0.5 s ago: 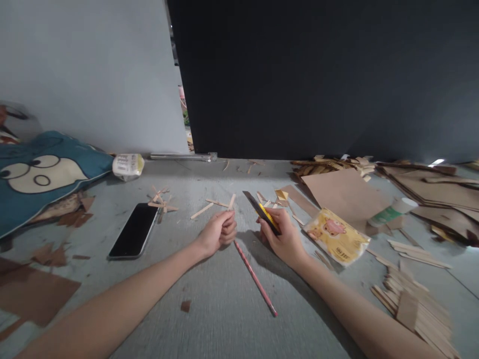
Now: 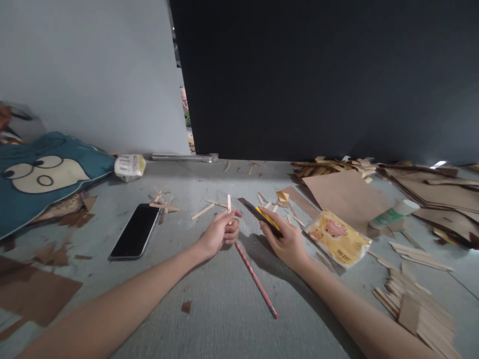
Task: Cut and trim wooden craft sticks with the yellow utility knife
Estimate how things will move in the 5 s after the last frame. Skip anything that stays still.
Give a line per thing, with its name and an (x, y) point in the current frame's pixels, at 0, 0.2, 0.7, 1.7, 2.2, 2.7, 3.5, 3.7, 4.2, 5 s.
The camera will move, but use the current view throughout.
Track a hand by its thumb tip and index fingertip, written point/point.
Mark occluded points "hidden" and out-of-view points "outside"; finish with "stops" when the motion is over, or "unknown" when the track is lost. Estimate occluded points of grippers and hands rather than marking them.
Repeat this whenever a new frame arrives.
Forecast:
yellow utility knife: (263, 215) (263, 215) (260, 218) (258, 222) (255, 219) (254, 223) (285, 249) (282, 257) (273, 270) (266, 284)
wooden craft stick: (229, 203) (226, 202) (235, 202) (236, 202) (236, 203) (229, 216) (242, 254) (242, 256) (239, 260) (240, 260)
left hand: (239, 212)/(238, 218) (241, 211)/(234, 216) (240, 209)/(240, 221) (242, 211)/(235, 220) (239, 210)/(231, 214) (234, 220)/(230, 226) (232, 255)/(231, 257) (232, 258)/(230, 261) (233, 263)/(230, 268) (236, 264)/(232, 268)
right hand: (262, 223)/(256, 211) (262, 223)/(257, 211) (261, 225)/(252, 210) (258, 228)/(249, 214) (256, 224)/(246, 211) (257, 233)/(245, 222) (283, 265)/(278, 236) (279, 272)/(272, 240) (274, 284)/(262, 251) (272, 298)/(256, 268)

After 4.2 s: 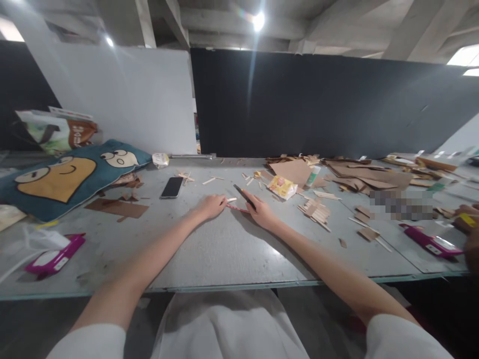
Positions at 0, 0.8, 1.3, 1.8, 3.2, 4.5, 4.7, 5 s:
yellow utility knife: (246, 197) (243, 204) (246, 205) (245, 205) (242, 206) stops
right hand: (247, 204)/(241, 189) (246, 209)/(238, 198) (247, 208)/(240, 200) (246, 209)/(239, 201) (242, 213)/(236, 201) stops

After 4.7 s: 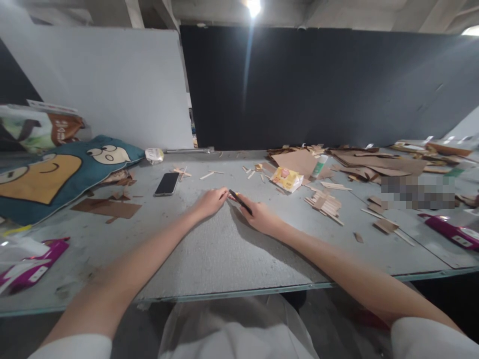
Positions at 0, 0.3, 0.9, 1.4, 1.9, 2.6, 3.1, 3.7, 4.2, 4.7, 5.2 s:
wooden craft stick: (231, 194) (231, 193) (231, 195) (231, 194) (233, 194) (230, 192) (221, 177) (225, 180) stops
left hand: (228, 193)/(227, 200) (227, 193)/(225, 200) (226, 195)/(226, 202) (227, 194)/(227, 201) (227, 195)/(227, 201) (225, 192)/(224, 198) (220, 185)/(222, 182) (223, 188)/(226, 182) stops

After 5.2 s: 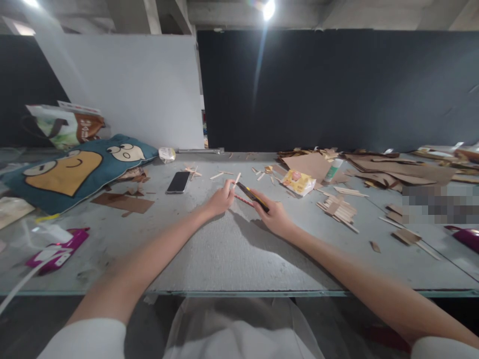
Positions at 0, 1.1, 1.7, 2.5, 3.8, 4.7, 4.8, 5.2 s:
left hand: (233, 189)/(236, 184) (236, 187)/(238, 183) (237, 187)/(238, 184) (236, 187)/(237, 189) (235, 188)/(233, 195) (237, 187)/(239, 195) (237, 187)/(239, 195) (237, 188)/(235, 198)
right hand: (254, 203)/(248, 191) (251, 202)/(246, 197) (251, 200)/(246, 201) (251, 199)/(255, 206) (254, 196)/(260, 209) (256, 201)/(251, 189) stops

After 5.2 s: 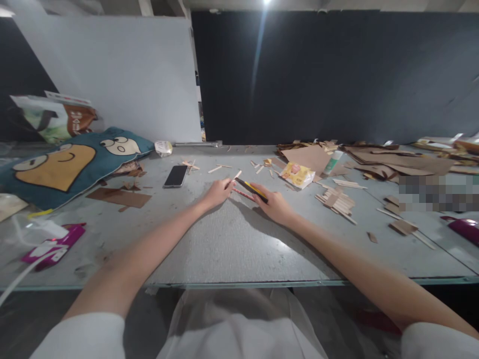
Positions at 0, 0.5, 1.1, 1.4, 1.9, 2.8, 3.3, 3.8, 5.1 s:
wooden craft stick: (236, 177) (236, 176) (223, 163) (221, 162) (225, 164) (232, 165) (229, 172) (230, 175) (232, 176)
left hand: (235, 182)/(233, 191) (232, 181)/(234, 188) (235, 171)/(235, 177) (232, 173)/(233, 181) (235, 176)/(235, 184) (234, 174)/(235, 184) (230, 172)/(233, 184) (231, 172)/(234, 182) (234, 173)/(235, 185)

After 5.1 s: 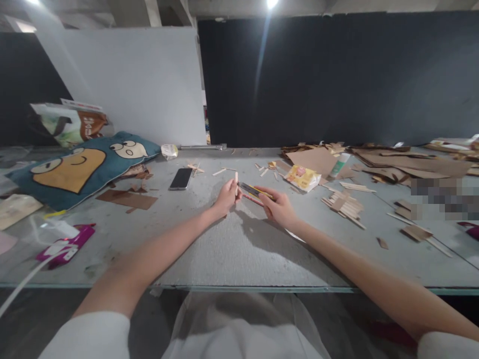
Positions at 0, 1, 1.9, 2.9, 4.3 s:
wooden craft stick: (237, 178) (241, 179) (235, 178) (244, 180) (240, 190)
left hand: (239, 176)/(240, 188) (242, 179)/(243, 188) (238, 179)/(237, 185) (241, 182)/(244, 187) (240, 190)/(237, 195)
right hand: (257, 195)/(251, 190) (260, 194)/(253, 190) (255, 201)/(250, 192) (265, 188)/(258, 189) (255, 203)/(249, 192)

